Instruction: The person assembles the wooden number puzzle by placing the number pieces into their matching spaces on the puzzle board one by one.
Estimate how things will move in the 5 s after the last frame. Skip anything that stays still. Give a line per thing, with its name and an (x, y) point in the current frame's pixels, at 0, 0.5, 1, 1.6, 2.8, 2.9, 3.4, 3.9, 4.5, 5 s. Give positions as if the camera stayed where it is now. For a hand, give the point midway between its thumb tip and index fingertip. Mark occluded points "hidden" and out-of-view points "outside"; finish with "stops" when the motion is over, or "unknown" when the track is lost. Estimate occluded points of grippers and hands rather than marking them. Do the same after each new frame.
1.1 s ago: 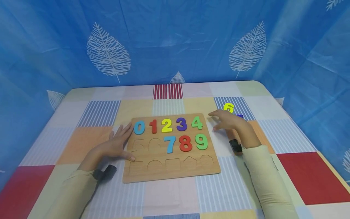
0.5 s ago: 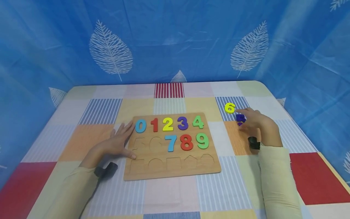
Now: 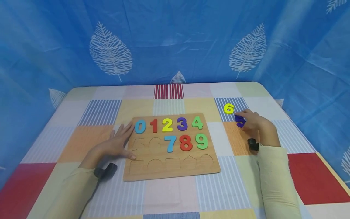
purple number 5 piece: (240, 120) (239, 120) (234, 118) (216, 113) (137, 145) stops
right hand: (240, 121) (239, 121) (234, 118) (215, 113) (135, 146) (135, 146) (136, 146) (148, 144) (173, 130) (205, 108)

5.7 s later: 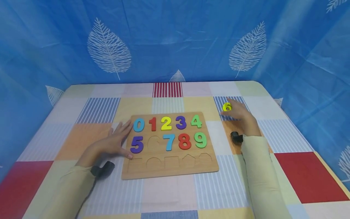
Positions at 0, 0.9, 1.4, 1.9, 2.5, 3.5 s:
yellow number 6 piece: (227, 107) (225, 113) (223, 114) (207, 113) (177, 123) (151, 143)
right hand: (226, 106) (225, 114) (223, 115) (207, 114) (176, 124) (150, 145)

